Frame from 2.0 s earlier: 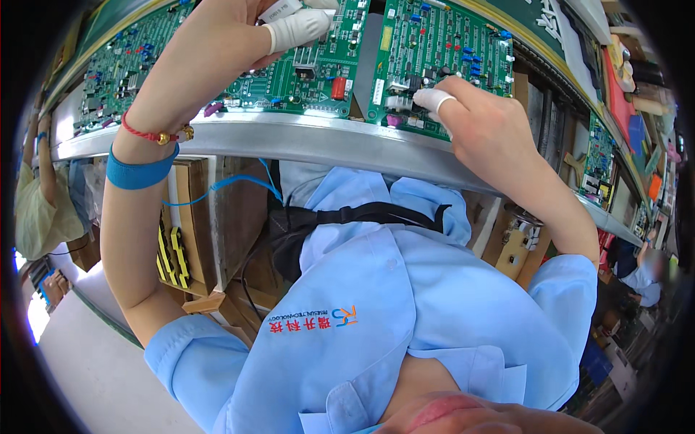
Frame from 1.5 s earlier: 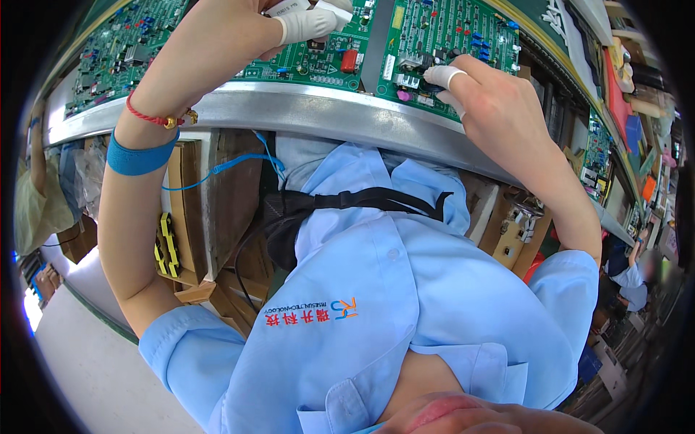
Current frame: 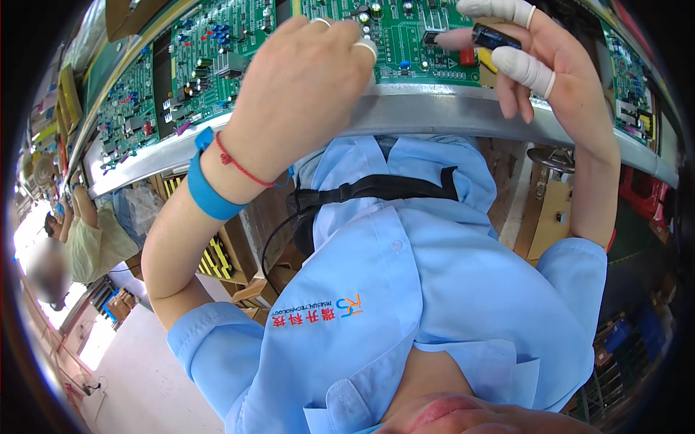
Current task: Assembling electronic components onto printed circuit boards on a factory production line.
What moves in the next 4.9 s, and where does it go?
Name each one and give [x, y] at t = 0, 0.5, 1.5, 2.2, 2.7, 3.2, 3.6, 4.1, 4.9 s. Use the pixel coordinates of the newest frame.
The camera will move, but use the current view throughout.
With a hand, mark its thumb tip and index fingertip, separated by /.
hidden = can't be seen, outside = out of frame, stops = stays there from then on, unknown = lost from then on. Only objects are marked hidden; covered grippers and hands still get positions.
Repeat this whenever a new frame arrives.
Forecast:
black cylindrical capacitor: [495, 39] [313, 31] [152, 150] hidden hidden hidden [186, 108] stops
white plastic connector: [260, 62] [174, 76] hidden hidden hidden hidden [203, 118] stops
small silver heat sink: hidden hidden hidden hidden hidden hidden hidden [584, 215] [377, 50]
left hand: [332, 73]/[342, 65] [184, 79]/[187, 40] [151, 150]/[149, 140] [184, 115]/[180, 106] [199, 112]/[195, 104] [168, 128]/[156, 102] [176, 63]/[166, 31] [194, 64]/[189, 28] [157, 153]/[145, 138]
right hand: [479, 44]/[458, 20] [326, 30]/[306, 16] [159, 150]/[150, 134] [199, 104]/[183, 74] [288, 39]/[274, 14] [607, 57]/[608, 36] [570, 225]/[577, 216] [583, 215]/[587, 207] [406, 61]/[378, 31]

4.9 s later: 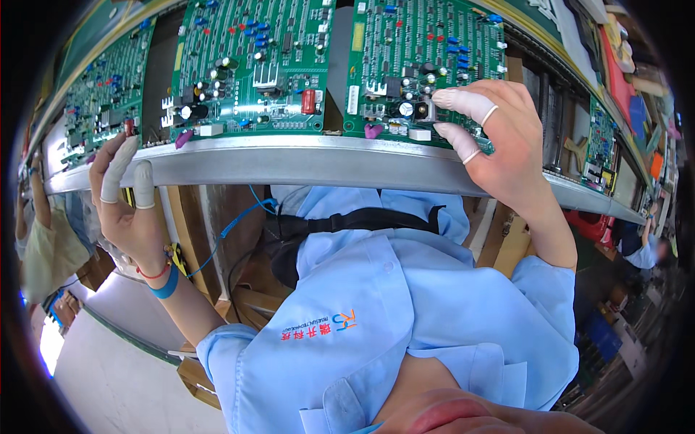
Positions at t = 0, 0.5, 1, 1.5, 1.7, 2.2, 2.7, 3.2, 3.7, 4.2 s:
yellow and black transformer: hidden hidden hidden hidden hidden hidden hidden hidden [153, 284] [144, 263]
left hand: [145, 160]/[132, 137] [153, 152]/[142, 129] [155, 181]/[142, 164] [157, 186]/[145, 170] [160, 183]/[148, 168] [163, 180]/[153, 165] [161, 180]/[153, 164] [154, 198]/[145, 185] [155, 276]/[147, 272] [143, 259]/[134, 254]
right hand: [450, 125]/[445, 97] [452, 122]/[444, 101] [457, 122]/[446, 100] [453, 121]/[442, 103] [452, 125]/[439, 104] [457, 129]/[445, 108] [464, 128]/[440, 109] [442, 125]/[428, 106] [506, 92]/[488, 59] [554, 67]/[544, 41]

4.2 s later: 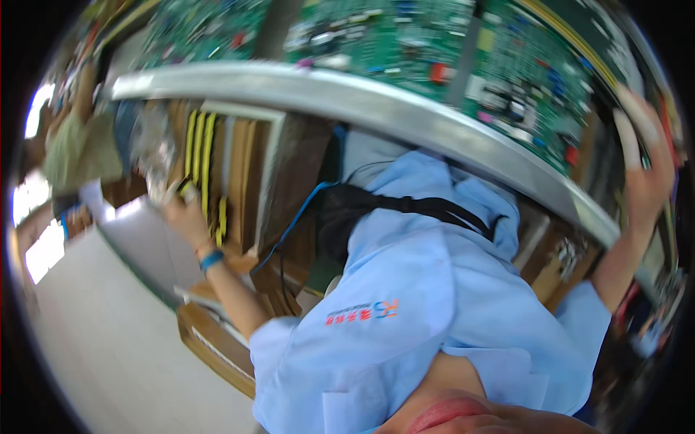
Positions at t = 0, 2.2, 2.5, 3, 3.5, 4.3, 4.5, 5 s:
yellow and black transformer: [186, 191] [562, 131] [586, 155] [598, 170] stops
small silver heat sink: hidden hidden hidden hidden [646, 225] [448, 69] stops
left hand: [186, 186]/[178, 178] [537, 130]/[592, 111] [569, 155]/[613, 134] [521, 62]/outside [292, 37]/[255, 23] [412, 82]/[343, 13] [413, 80]/[344, 13] [421, 85]/[354, 15]
right hand: [626, 117]/[622, 93] [646, 320]/[652, 317] [556, 259]/[560, 257] [564, 284]/[567, 275] [650, 241]/[657, 215] [465, 97]/[457, 74] [471, 95]/[459, 74] [478, 100]/[462, 78]

